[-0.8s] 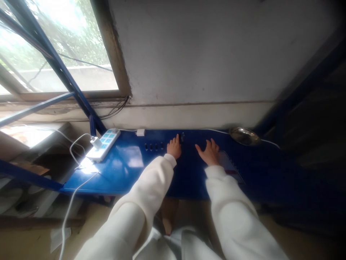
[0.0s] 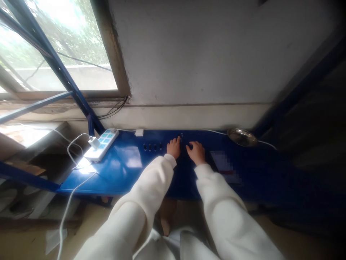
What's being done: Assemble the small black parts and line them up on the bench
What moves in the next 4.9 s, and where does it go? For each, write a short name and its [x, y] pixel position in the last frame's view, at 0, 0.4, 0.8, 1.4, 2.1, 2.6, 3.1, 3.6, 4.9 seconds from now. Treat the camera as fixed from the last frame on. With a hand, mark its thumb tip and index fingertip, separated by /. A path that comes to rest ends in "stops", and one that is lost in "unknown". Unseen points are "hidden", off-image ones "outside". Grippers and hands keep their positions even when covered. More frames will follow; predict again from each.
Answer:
small black plastic part: [190, 147] [185, 144] [183, 143] [175, 148] [170, 152] [169, 151] [168, 152] [168, 148] [165, 146]
small silver metal piece: [182, 140] [182, 140] [179, 142] [170, 144] [166, 148] [165, 148] hidden hidden hidden
small dark screw: hidden hidden [168, 147] [160, 145] [160, 145] [164, 147] hidden hidden hidden
left hand: [178, 145]/[179, 137] [175, 144]/[177, 143] [168, 147]/[168, 146] [159, 145]/[158, 145] [159, 144]/[159, 144] [163, 148]/[165, 146] [164, 148]/[164, 147] [157, 151]/[159, 157] [157, 152]/[159, 158]
right hand: [188, 146]/[189, 143] [182, 144]/[184, 142] [180, 142]/[181, 142] [171, 147]/[171, 148] [168, 149]/[169, 153] [168, 149]/[168, 151] [166, 151]/[167, 152] [166, 149]/[167, 149] [177, 139]/[178, 140]

